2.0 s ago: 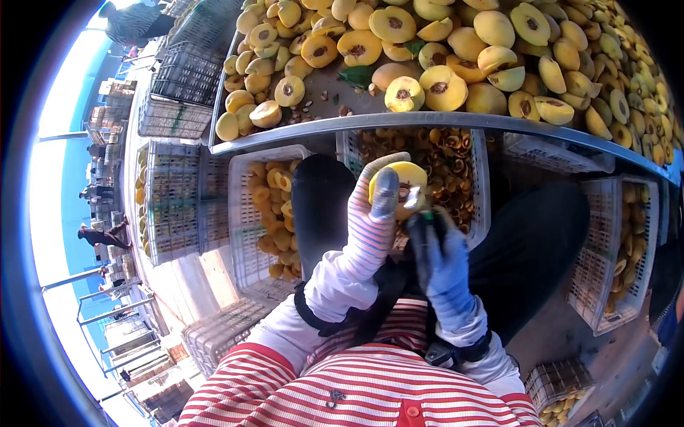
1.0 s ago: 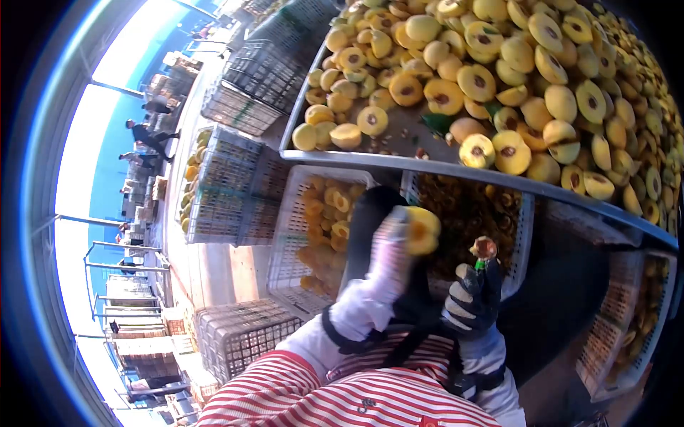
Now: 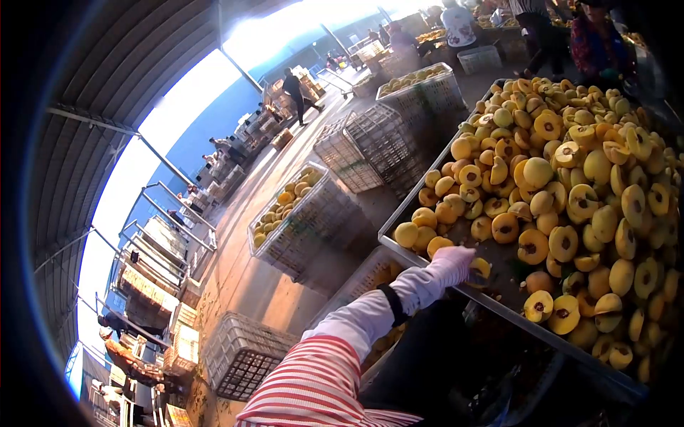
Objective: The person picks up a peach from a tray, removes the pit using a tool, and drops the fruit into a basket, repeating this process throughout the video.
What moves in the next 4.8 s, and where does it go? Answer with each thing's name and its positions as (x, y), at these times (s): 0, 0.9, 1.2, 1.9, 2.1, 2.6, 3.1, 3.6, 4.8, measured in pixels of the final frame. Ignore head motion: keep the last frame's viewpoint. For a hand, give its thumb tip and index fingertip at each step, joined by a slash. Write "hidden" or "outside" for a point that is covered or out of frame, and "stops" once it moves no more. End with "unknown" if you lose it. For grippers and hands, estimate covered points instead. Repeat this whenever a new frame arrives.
green-handled pitting tool: (494, 382) (480, 386) (488, 394) (484, 393) (489, 379) (548, 383) (503, 392) (499, 398) (485, 395)
yellow peach half: (478, 270) (492, 371) (499, 381) (425, 299) hidden hidden hidden hidden hidden
yellow peach half: (539, 306) (539, 306) (539, 306) (539, 306) (539, 306) (532, 356) (498, 370) (502, 382) (424, 302)
left hand: (477, 276)/(471, 253) (494, 363)/(500, 355) (500, 376)/(507, 364) (435, 302)/(431, 287) (520, 310)/(515, 285) (542, 352)/(542, 340) (505, 360)/(510, 356) (506, 372)/(512, 366) (433, 300)/(428, 284)
right hand: (507, 381)/(492, 379) (475, 398)/(489, 385) (476, 405)/(488, 395) (492, 394)/(471, 401) (494, 384)/(470, 392) (536, 386)/(547, 375) (489, 391)/(496, 388) (489, 400)/(506, 390) (492, 394)/(469, 406)

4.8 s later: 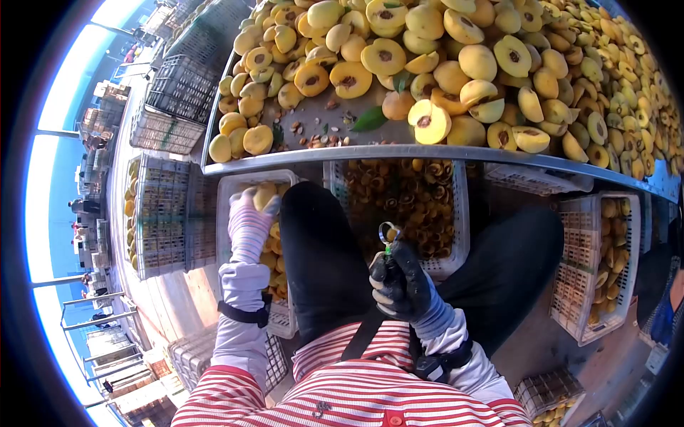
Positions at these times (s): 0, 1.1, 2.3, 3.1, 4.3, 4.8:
green-handled pitting tool: (389, 248) (406, 227) (418, 213) (397, 229) (401, 211) (393, 225)
yellow peach half: (430, 122) (399, 196) hidden hidden hidden hidden
orange-tinted peach half: (398, 105) (398, 105) (372, 113) (401, 209) hidden hidden
yellow peach half: (351, 79) (351, 79) (351, 79) (351, 79) (386, 181) (394, 198)
left hand: (273, 189)/(257, 177) (393, 192)/(387, 178) (365, 123)/(367, 95) (396, 193)/(411, 191) (386, 166)/(380, 148) (394, 187)/(397, 168)
right hand: (398, 242)/(380, 270) (394, 244)/(404, 220) (402, 233)/(399, 238) (372, 263)/(390, 236) (392, 234)/(394, 214) (377, 254)/(389, 231)

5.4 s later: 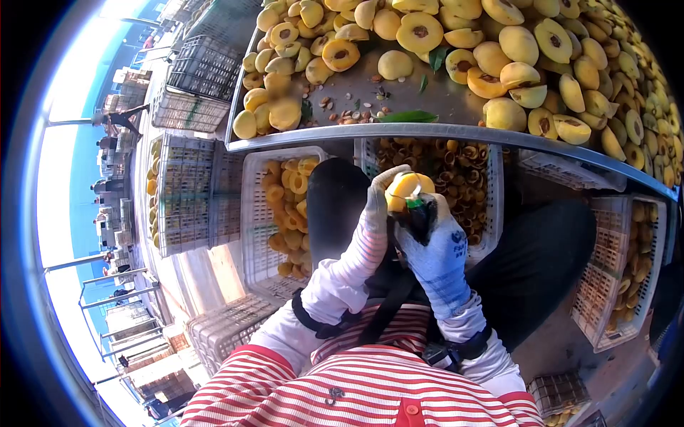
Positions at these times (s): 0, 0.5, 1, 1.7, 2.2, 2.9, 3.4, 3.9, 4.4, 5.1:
green-handled pitting tool: (415, 204) (443, 211) hidden hidden (471, 204) (448, 210) (440, 220) (441, 238) (428, 207) (470, 197)
yellow peach half: (408, 192) (286, 194) hidden hidden hidden hidden hidden hidden hidden hidden
yellow peach half: hidden hidden hidden hidden (417, 204) (434, 185) (424, 191) (435, 207) hidden hidden
yellow peach half: hidden hidden hidden hidden (390, 88) (390, 88) (390, 88) (390, 88) (390, 88) (437, 190)
left hand: (368, 181)/(405, 167) (288, 184)/(292, 170) outside (384, 79)/(375, 51) (402, 175)/(414, 170) (424, 172)/(428, 159) (428, 187)/(422, 168) (429, 195)/(443, 188) (341, 128)/(321, 111) (424, 189)/(427, 156)
right hand: (399, 218)/(419, 201) (427, 220)/(423, 220) (442, 235)/(436, 218) (408, 219)/(419, 194) (446, 219)/(468, 188) (445, 219)/(456, 207) (424, 235)/(441, 211) (457, 225)/(436, 256) (435, 217)/(415, 215) (440, 207)/(438, 205)

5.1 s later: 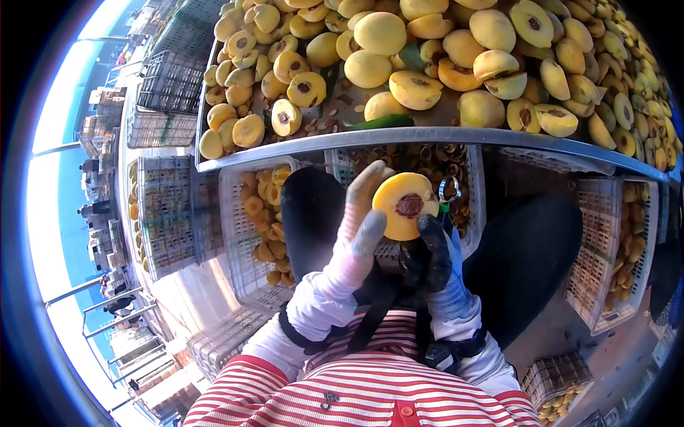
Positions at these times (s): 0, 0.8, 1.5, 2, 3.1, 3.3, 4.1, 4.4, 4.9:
green-handled pitting tool: (445, 206) (416, 241) (418, 255) (415, 218) (406, 241) (408, 244) (428, 247) (406, 250) (409, 245)
yellow peach half: (405, 206) (401, 228) (370, 228) hidden hidden hidden hidden hidden hidden
large yellow peach half: (415, 90) (415, 90) (415, 90) (425, 87) (391, 216) (396, 218) (384, 229) (392, 230) (398, 227)
left hand: (387, 214)/(391, 171) (403, 221)/(405, 204) (337, 216)/(359, 206) (440, 94)/(394, 77) (376, 215)/(387, 197) (387, 217)/(392, 201) (375, 209)/(393, 199) (387, 217)/(396, 200) (400, 229)/(396, 200)
right hand: (412, 220)/(411, 216) (405, 267)/(410, 245) (427, 244)/(402, 279) (422, 227)/(397, 228) (400, 252)/(416, 230) (402, 259)/(418, 233) (421, 257)/(430, 245) (396, 259)/(413, 248) (399, 272)/(402, 251)

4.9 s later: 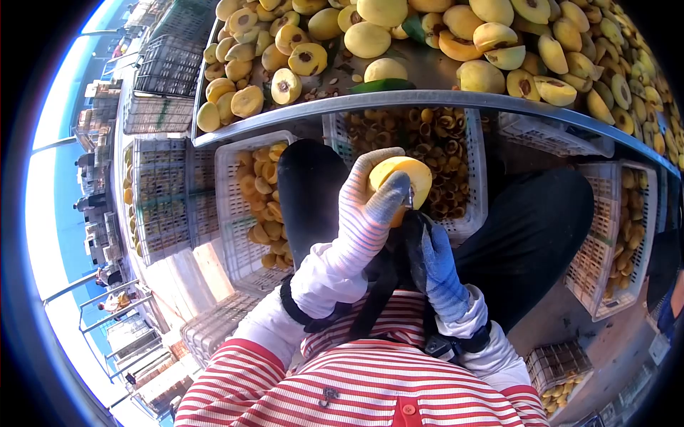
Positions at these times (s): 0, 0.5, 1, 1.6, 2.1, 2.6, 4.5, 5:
green-handled pitting tool: (411, 209) (415, 211) (406, 218) (400, 215) (408, 194) (427, 163) (405, 180) (416, 168)
large yellow peach half: (401, 186) (410, 182) (405, 195) (257, 193) hidden hidden hidden hidden
pale yellow peach half: (386, 72) (386, 72) (386, 72) (386, 72) (390, 97) (396, 135) hidden hidden
yellow peach half: (285, 85) (285, 85) (285, 85) (285, 85) (285, 85) (285, 85) (285, 83) (370, 141)
left hand: (406, 178)/(400, 154) (419, 182)/(409, 152) (396, 180)/(411, 166) (246, 184)/(247, 163) (407, 72)/(386, 60) (388, 119)/(405, 100) (275, 80)/(266, 74) (369, 134)/(356, 110)
right hand: (402, 237)/(404, 216) (421, 217)/(401, 237) (420, 211)/(395, 243) (414, 211)/(388, 238) (422, 200)/(394, 219) (419, 177)/(413, 179) (403, 191)/(391, 209) (404, 198)/(415, 171)

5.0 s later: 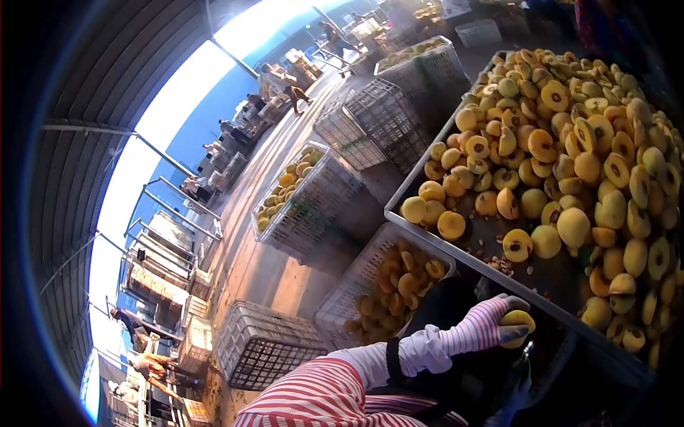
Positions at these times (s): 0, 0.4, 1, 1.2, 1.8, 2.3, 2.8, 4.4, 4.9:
green-handled pitting tool: (526, 358) (509, 371) (507, 380) (506, 392) (514, 372) (520, 354) (522, 363) (505, 382) (489, 383)
yellow peach half: (516, 327) (516, 352) (516, 369) (515, 371) hidden hidden hidden hidden hidden
yellow peach half: (517, 246) (517, 246) (517, 246) (517, 246) (518, 244) (527, 333) (493, 367) (506, 368) (496, 363)
left hand: (522, 327)/(524, 305) (521, 342)/(530, 336) (527, 363)/(533, 356) (518, 354)/(526, 357) (522, 237)/(510, 226) (526, 312)/(531, 315) (508, 363)/(508, 356) (518, 367)/(518, 359) (500, 346)/(505, 350)
right hand: (507, 371)/(523, 358) (498, 377)/(517, 365) (481, 395)/(496, 382) (510, 392)/(489, 398) (461, 401)/(467, 389) (512, 359)/(521, 355) (505, 369)/(518, 362) (509, 387)/(481, 393) (500, 382)/(478, 394)

